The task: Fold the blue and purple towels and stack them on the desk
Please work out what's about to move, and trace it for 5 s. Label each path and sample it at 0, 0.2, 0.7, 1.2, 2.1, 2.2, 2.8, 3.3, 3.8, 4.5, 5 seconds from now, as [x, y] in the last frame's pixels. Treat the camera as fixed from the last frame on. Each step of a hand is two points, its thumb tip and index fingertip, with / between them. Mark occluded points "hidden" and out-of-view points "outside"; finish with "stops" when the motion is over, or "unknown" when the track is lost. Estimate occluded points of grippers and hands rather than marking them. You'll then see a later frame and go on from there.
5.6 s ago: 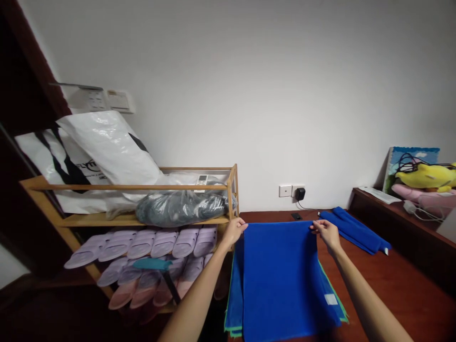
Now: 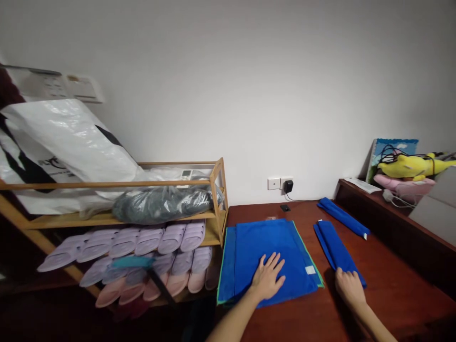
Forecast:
blue towel: [337, 251] [334, 257] [340, 265] [302, 317] [274, 336] [274, 334] [276, 324] outside outside [256, 316] [254, 276]
left hand: [286, 278]/[287, 260] [283, 280]/[283, 264] [283, 292]/[282, 273] [298, 289]/[304, 292] [248, 321]/[251, 310] [246, 327]/[249, 314] [252, 302]/[257, 299] outside/[243, 323] [244, 325]/[246, 301] [240, 324]/[245, 303] [243, 277]/[244, 261]
right hand: [341, 276]/[339, 277] [344, 289]/[343, 285] [352, 291]/[348, 280] [297, 334]/[295, 331] unknown

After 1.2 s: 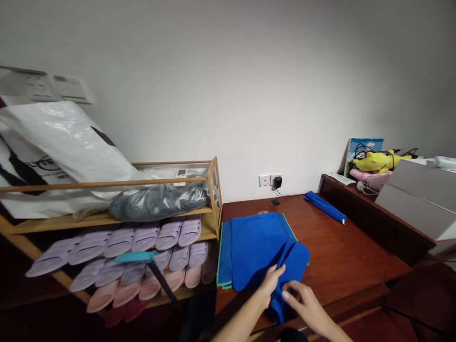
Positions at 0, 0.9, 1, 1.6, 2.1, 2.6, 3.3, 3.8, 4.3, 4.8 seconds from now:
blue towel: [259, 245] [259, 245] [259, 245] [259, 245] [259, 245] [259, 245] [259, 245] [259, 245] [252, 214] [256, 221]
blue towel: [289, 276] [268, 295] [268, 296] [269, 284] [261, 304] [255, 306] [253, 288] [250, 259] [248, 250] [258, 282]
stack of green-edged blue towels: [256, 250] [256, 250] [256, 250] [256, 250] [256, 250] [256, 250] [256, 250] [256, 250] [251, 218] [254, 223]
left hand: [286, 262]/[292, 266] [246, 293]/[248, 286] [245, 298]/[246, 289] [249, 276]/[253, 276] [239, 309]/[241, 296] [243, 299]/[244, 280] [239, 300]/[242, 283] [240, 262]/[240, 250] [236, 248]/[239, 243] [233, 271]/[235, 280]

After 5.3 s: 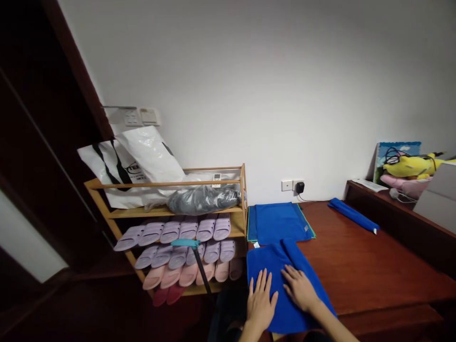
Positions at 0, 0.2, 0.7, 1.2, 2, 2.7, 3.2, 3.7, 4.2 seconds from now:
blue towel: [288, 285] [294, 287] [296, 286] [312, 286] [315, 278] [322, 276] [323, 275] [320, 283] [322, 282]
left hand: [276, 293]/[273, 273] [275, 292]/[272, 272] [271, 297]/[271, 276] [271, 294]/[271, 274] [270, 294]/[271, 274] [266, 296]/[269, 276] [267, 296]/[270, 276] [258, 301]/[261, 287] [266, 273]/[261, 258]
right hand: [286, 287]/[280, 272] [328, 285]/[318, 272] [291, 287]/[289, 269] [370, 269]/[365, 259] [383, 291]/[374, 282] [345, 272]/[340, 261] [365, 263]/[367, 253] [359, 275]/[358, 265] [364, 260]/[371, 254]

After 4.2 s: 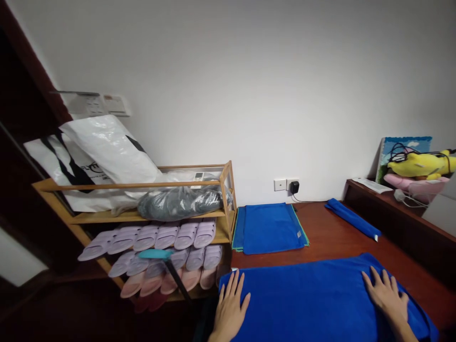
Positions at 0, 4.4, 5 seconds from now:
blue towel: [313, 302] [303, 310] [277, 283]
left hand: [247, 293]/[244, 273] [229, 238]/[229, 227] [212, 230]/[215, 222]
right hand: [363, 275]/[371, 266] [421, 268]/[409, 237] [363, 238]/[355, 228]

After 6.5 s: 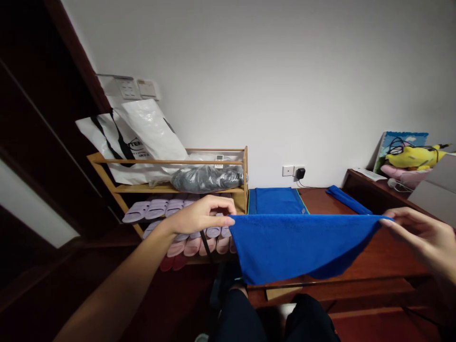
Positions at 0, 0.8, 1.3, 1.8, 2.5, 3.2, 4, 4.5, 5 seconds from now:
blue towel: [277, 201] [277, 201] [277, 201] [277, 201] [277, 201] [277, 201] [277, 202] [280, 211] [283, 223]
blue towel: [299, 246] [286, 256] [285, 257] [282, 250] [283, 259] [282, 258] [279, 245] [283, 259] [286, 274]
stack of green-edged blue towels: [276, 203] [276, 203] [276, 203] [276, 203] [276, 203] [276, 203] [276, 203] [279, 212] [282, 224]
left hand: [237, 223]/[232, 225] [255, 212]/[254, 214] [258, 211]/[256, 210] [269, 236]/[268, 226] [267, 237]/[270, 230] [275, 260]/[273, 244] [268, 227]/[264, 217] [270, 238]/[266, 226] [271, 258]/[267, 242]
right hand: [381, 226]/[385, 221] [316, 215]/[319, 218] [303, 215]/[304, 214] [294, 233]/[297, 224] [298, 242]/[296, 234] [291, 240]/[292, 232] [295, 228]/[297, 221] [300, 240]/[302, 230] [304, 261]/[306, 246]

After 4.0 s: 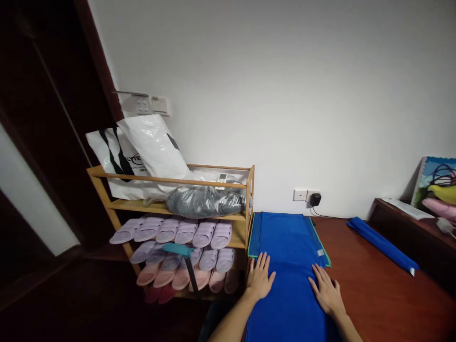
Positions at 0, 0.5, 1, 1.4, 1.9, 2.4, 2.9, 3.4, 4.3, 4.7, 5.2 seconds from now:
blue towel: [287, 238] [291, 252] [295, 274] [293, 276] [293, 276] [293, 276] hidden hidden hidden hidden hidden
blue towel: [289, 304] [293, 332] outside outside outside [310, 338] [302, 286] [297, 273] [292, 287] [293, 309] [295, 310]
stack of green-edged blue towels: [286, 239] [290, 253] [293, 275] [292, 277] [292, 277] [292, 277] [292, 277] [292, 277] [291, 281] [293, 310] [293, 312]
left hand: [274, 272]/[270, 256] [276, 293]/[271, 271] [275, 334]/[272, 301] [254, 316]/[259, 305] [253, 321]/[249, 313] [260, 258]/[257, 254] [265, 232]/[258, 231] [266, 217]/[264, 217] [284, 284]/[282, 265] outside/[284, 312] [275, 270]/[272, 255]
right hand: [310, 279]/[313, 266] [318, 302]/[320, 284] outside/[327, 315] [341, 338]/[340, 327] [346, 329]/[346, 327] [366, 274]/[364, 270] [355, 239]/[353, 239] [334, 227]/[333, 226] [305, 280]/[309, 268] [277, 278]/[279, 266] [310, 275]/[314, 262]

